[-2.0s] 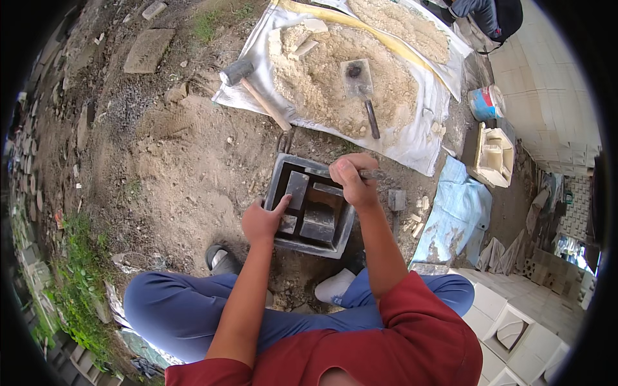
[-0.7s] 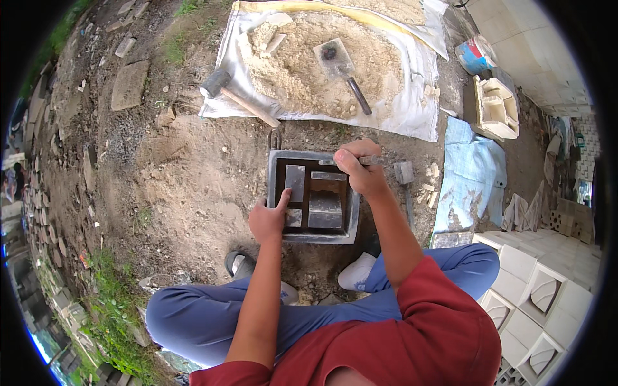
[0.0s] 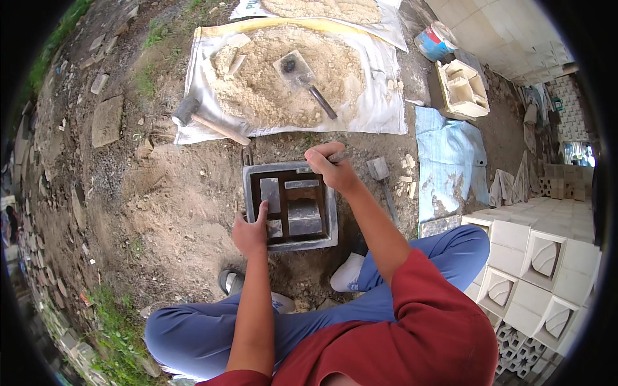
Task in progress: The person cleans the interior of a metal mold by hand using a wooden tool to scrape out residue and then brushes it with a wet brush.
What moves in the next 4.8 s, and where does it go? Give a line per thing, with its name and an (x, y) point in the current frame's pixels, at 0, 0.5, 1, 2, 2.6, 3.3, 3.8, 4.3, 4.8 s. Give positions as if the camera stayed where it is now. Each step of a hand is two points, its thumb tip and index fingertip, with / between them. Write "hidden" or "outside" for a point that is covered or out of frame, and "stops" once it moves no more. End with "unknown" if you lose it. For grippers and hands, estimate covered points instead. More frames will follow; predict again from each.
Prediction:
metal scraper with wooden handle: (332, 158) (335, 168) (322, 181) (340, 165) (319, 166) (319, 168) (315, 167) (308, 162) (312, 161)
left hand: (266, 204)/(249, 214) (315, 220)/(295, 186) (320, 222)/(297, 185) unknown
right hand: (308, 154)/(323, 167) (313, 159)/(320, 172) (301, 173)/(310, 181) (316, 157)/(330, 172) (296, 155)/(308, 167) (300, 160)/(313, 174) (294, 160)/(304, 171) (286, 158)/(286, 166) (287, 155)/(294, 168)

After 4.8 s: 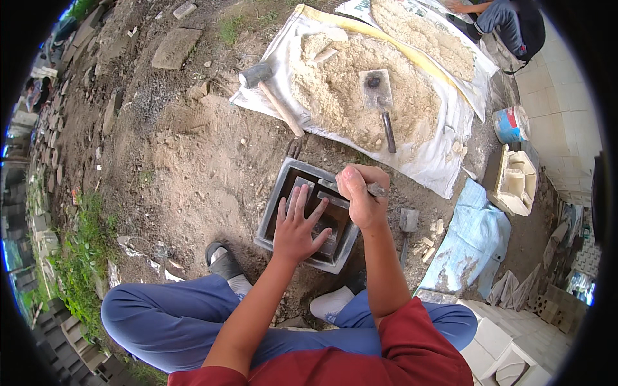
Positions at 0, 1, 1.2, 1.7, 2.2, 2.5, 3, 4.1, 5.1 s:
metal scraper with wooden handle: (359, 188) (345, 186) (359, 194) (368, 190) (370, 192) (386, 196) (355, 196) (380, 215) (370, 207)
right hand: (339, 171)/(338, 186) (337, 161)/(350, 185) (349, 175)/(360, 196) (348, 175)/(354, 193) (348, 179)/(349, 189) (364, 180)/(367, 198) (335, 184)/(334, 184) (422, 174)/(401, 205) (379, 182)/(372, 203)

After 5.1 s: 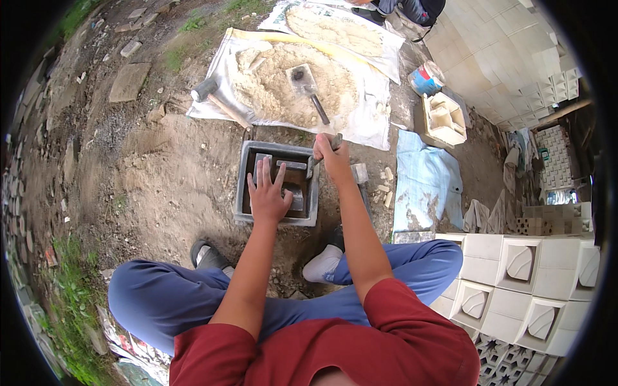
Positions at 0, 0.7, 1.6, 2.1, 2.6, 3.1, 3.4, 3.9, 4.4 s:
metal scraper with wooden handle: (321, 152) (327, 153) (326, 161) (323, 165) (326, 163) (328, 163) (333, 170) (334, 184) (327, 187)
right hand: (322, 131)/(322, 150) (327, 130)/(335, 150) (329, 134)/(338, 154) (324, 135)/(334, 154) (329, 135)/(336, 155) (326, 132)/(330, 155) (320, 151)/(323, 173) (323, 168)/(322, 189) (328, 165)/(326, 184)

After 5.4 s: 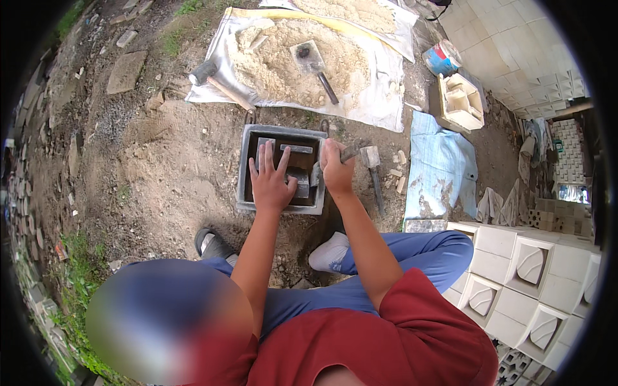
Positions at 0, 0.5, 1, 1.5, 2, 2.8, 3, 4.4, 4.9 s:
metal scraper with wooden handle: (330, 164) (365, 171) (339, 214) (327, 207) (320, 202) (307, 201) (307, 196) (280, 191) (275, 202)
left hand: (289, 178)/(287, 147) (254, 169)/(239, 151) (245, 163)/(243, 180) (246, 165)/(245, 184) (247, 165)/(248, 186) (237, 171)/(246, 177) (227, 178)/(244, 172) (226, 183)/(240, 171) (224, 183)/(239, 170)
right hand: (332, 135)/(329, 158) (395, 141)/(384, 174) (340, 211)/(346, 218) (311, 209)/(328, 214) (302, 197)/(313, 207) (287, 195)/(295, 206) (285, 193)/(293, 203) (259, 186)/(271, 200) (256, 194)/(269, 205)

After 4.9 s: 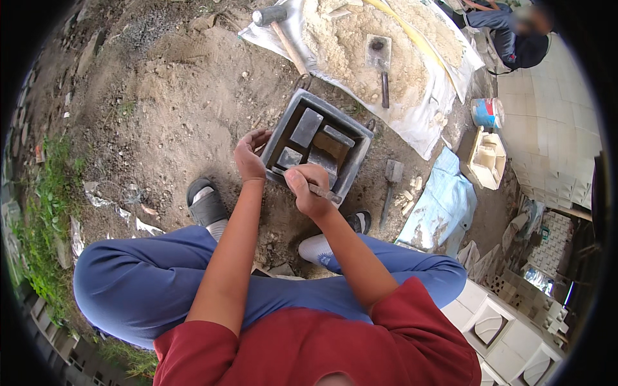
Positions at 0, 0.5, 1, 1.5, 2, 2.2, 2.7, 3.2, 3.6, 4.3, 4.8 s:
metal scraper with wooden handle: (311, 187) (321, 174) (327, 186) (332, 183) (339, 198) (349, 194) (339, 198) (346, 202) (347, 190) (363, 208) (370, 206)
left hand: (245, 138)/(264, 130) (247, 140)/(264, 134) (256, 134)/(265, 137) (259, 128)/(260, 146) stops
right hand: (295, 171)/(301, 187) (302, 163)/(306, 182) (306, 171)/(314, 188) (312, 168)/(320, 185) (317, 181)/(325, 194) (323, 174)/(332, 192) (316, 185)/(325, 197) (319, 184)/(330, 201) (357, 204)/(348, 200) (411, 227)/(370, 216) (435, 225)/(386, 216)

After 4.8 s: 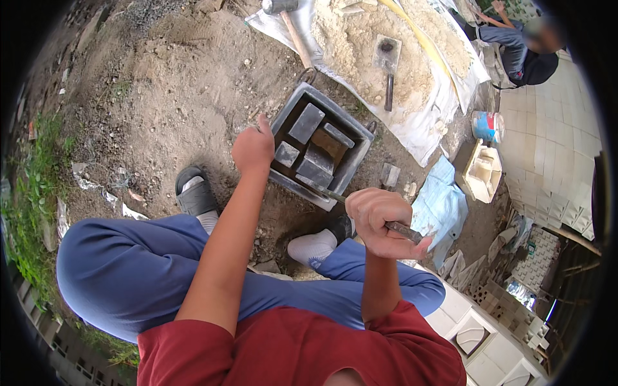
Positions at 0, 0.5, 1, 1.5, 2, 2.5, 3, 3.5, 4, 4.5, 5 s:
metal scraper with wooden handle: (372, 214) (348, 217) (342, 205) (335, 193) (335, 201) (320, 192) (325, 193) (307, 190) (321, 188) (323, 202) (336, 200)
left hand: (264, 117)/(259, 139) (262, 118)/(258, 141) (268, 117)/(262, 140) (266, 118)/(261, 140) (266, 118)/(261, 140) (252, 117)/(263, 136) (236, 123)/(260, 128) (238, 127)/(262, 126) (245, 120)/(264, 128) (284, 120)/(266, 137) (302, 141)/(266, 140)
right hand: (438, 242)/(386, 226) (394, 244)/(358, 222) (368, 215)/(350, 210) (357, 207)/(339, 201) (361, 212)/(340, 204) (353, 215)/(328, 198) (366, 213)/(331, 201) (338, 208)/(314, 196) (356, 204)/(328, 195) (351, 221)/(327, 206) (367, 213)/(339, 207)

